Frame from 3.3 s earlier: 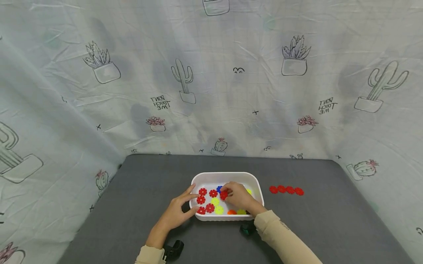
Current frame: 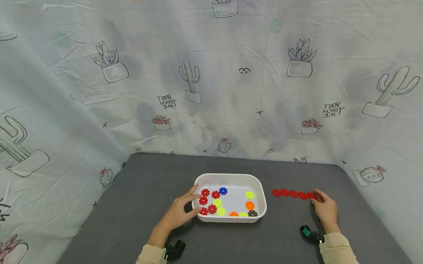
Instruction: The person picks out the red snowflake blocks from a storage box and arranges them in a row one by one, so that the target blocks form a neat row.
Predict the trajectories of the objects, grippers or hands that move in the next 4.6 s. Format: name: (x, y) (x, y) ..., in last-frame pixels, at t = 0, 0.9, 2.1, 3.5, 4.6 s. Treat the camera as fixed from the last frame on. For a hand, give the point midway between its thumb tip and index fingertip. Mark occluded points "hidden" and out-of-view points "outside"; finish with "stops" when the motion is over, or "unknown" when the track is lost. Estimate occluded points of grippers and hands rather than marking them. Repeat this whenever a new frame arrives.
red snowflake block: (215, 194) (215, 194) (215, 194) (217, 193) (218, 183)
right hand: (314, 196) (290, 185) (212, 181) (213, 194) (214, 186)

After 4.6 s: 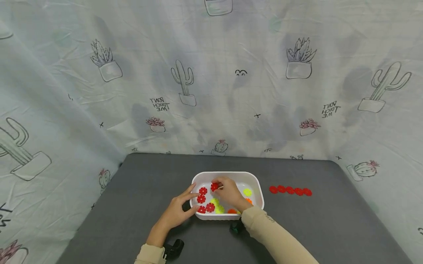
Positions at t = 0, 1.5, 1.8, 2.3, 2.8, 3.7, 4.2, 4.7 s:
red snowflake block: (215, 187) (274, 193) (277, 197) (275, 201) (274, 202) (276, 205) stops
right hand: (211, 189) (274, 194) (277, 197) (276, 199) (275, 196) (222, 199) (208, 201) (208, 208)

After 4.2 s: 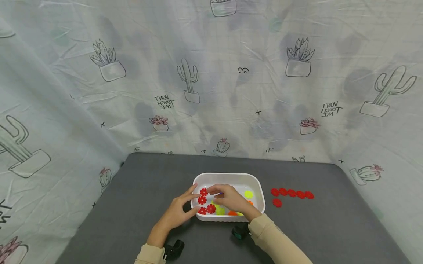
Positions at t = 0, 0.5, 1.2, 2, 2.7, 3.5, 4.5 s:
red snowflake block: (211, 209) (211, 209) (211, 209) (210, 206) (220, 195) (263, 187) (288, 201)
right hand: (207, 198) (207, 206) (207, 212) (207, 206) (218, 196) (264, 188) (289, 201)

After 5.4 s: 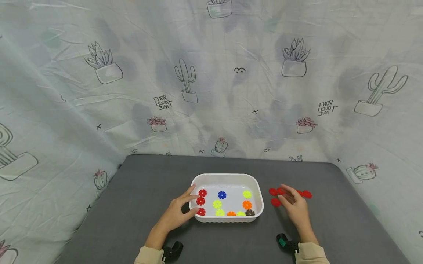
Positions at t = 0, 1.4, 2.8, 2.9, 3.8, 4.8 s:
red snowflake block: (202, 212) (202, 212) (202, 210) (202, 210) (217, 197) (278, 192)
right hand: (279, 192) (200, 205) (196, 214) (197, 214) (213, 199) (276, 194)

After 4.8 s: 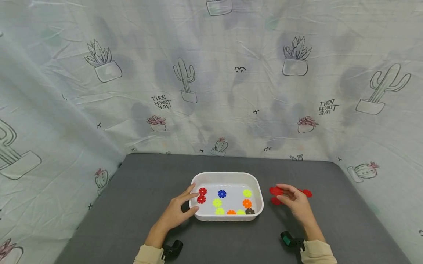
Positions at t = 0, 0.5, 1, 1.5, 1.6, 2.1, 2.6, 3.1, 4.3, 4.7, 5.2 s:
red snowflake block: (278, 191) (295, 195) (294, 200) stops
right hand: (277, 193) (294, 196) (294, 200) (294, 200) (294, 199) (287, 194) (265, 188) (228, 183) (200, 198) (199, 201) (198, 203)

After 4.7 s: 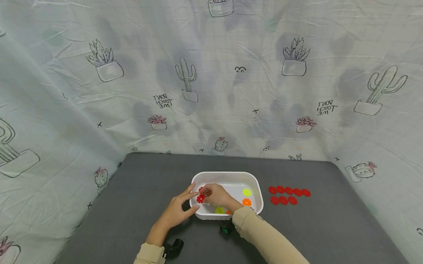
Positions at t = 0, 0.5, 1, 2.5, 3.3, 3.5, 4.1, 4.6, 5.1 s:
red snowflake block: (201, 199) (201, 200) (200, 201) (238, 185) (294, 194) (298, 197) (302, 199) (302, 201) hidden
right hand: (199, 199) (199, 201) (199, 203) (237, 187) (292, 194) (297, 197) (303, 200) (307, 200) (296, 192)

